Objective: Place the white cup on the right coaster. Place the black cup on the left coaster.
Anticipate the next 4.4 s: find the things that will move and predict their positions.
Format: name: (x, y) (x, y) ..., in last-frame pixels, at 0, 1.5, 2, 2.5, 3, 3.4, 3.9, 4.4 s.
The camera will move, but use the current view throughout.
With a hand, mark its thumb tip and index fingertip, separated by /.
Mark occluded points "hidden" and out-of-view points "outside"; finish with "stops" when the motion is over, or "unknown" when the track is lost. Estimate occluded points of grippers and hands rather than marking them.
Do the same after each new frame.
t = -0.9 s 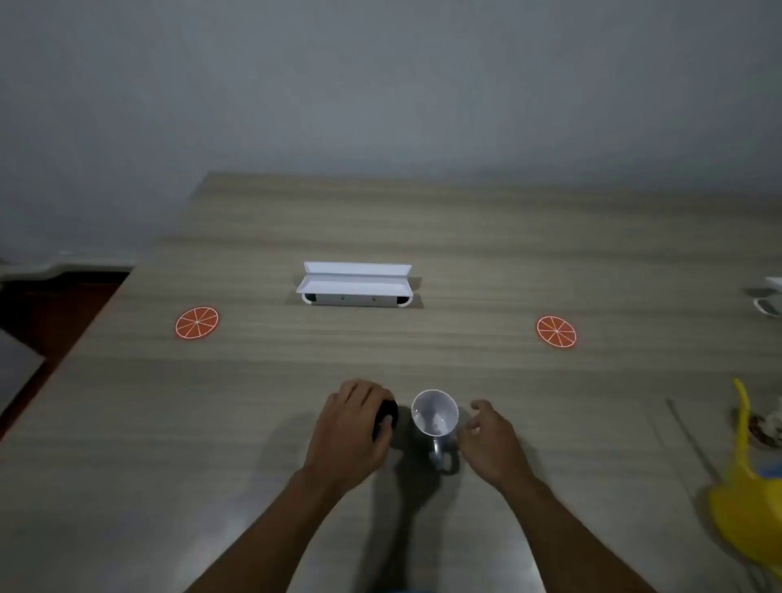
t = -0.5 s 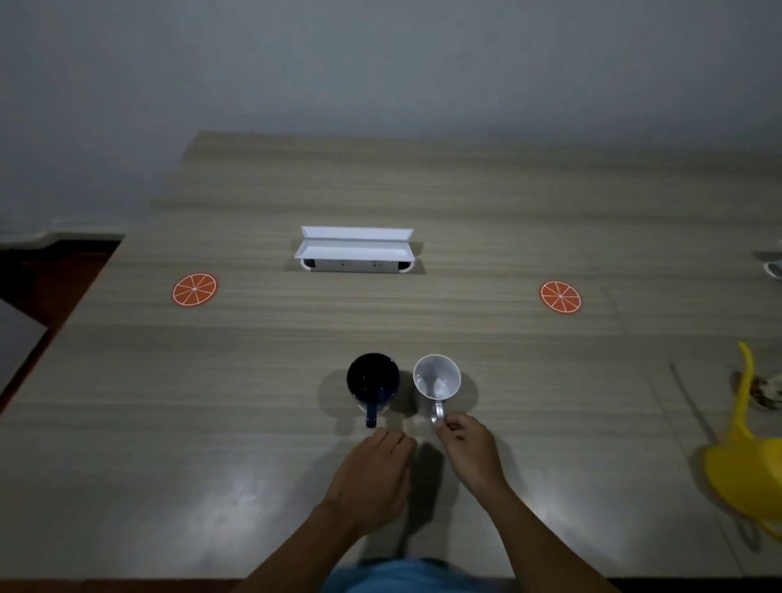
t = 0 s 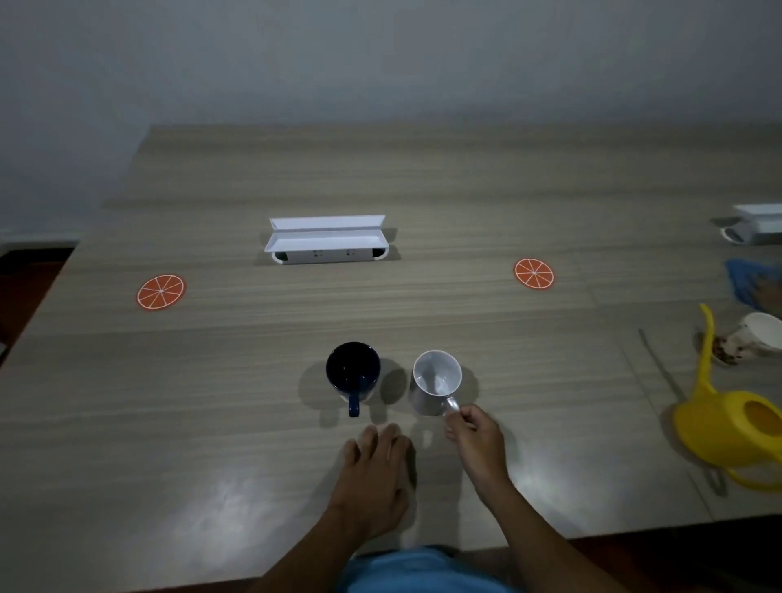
white cup: (436, 379) (529, 285) (557, 252) (550, 253) stops
left hand: (403, 487)/(400, 436) (482, 325)/(456, 295) (480, 324)/(455, 295) (481, 323)/(455, 295) (480, 325)/(454, 296) (479, 324)/(453, 296) (444, 413)/(435, 378) (363, 435)/(347, 407)
right hand: (447, 411)/(449, 429) (534, 312)/(528, 315) (559, 275)/(550, 272) (552, 274)/(544, 275) (553, 271)/(544, 277) (515, 329)/(525, 315) (476, 434)/(500, 403) (410, 413)/(434, 378)

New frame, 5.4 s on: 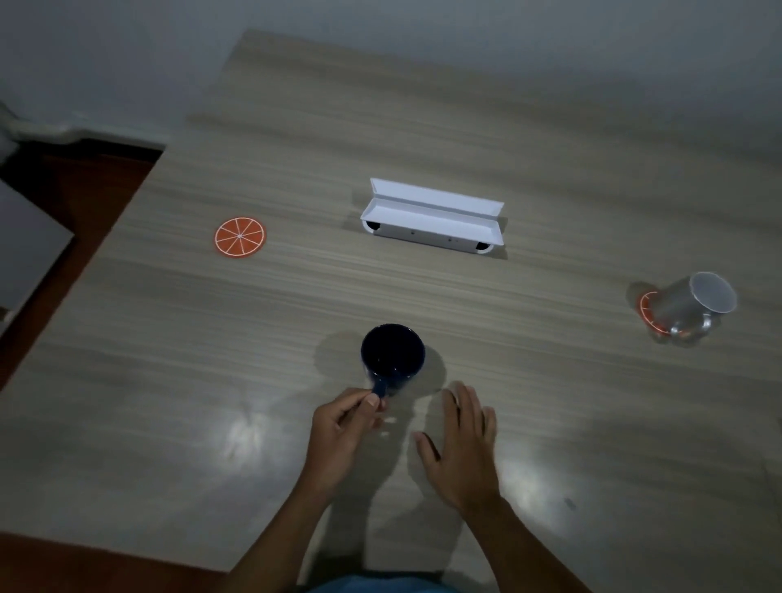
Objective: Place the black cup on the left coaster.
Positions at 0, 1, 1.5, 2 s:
black cup: (392, 356) (223, 209) stops
left hand: (374, 398)/(386, 400) (211, 239)/(221, 238) (212, 239)/(221, 240) (210, 245)/(221, 245)
right hand: (419, 429)/(446, 392) (311, 378)/(348, 335) stops

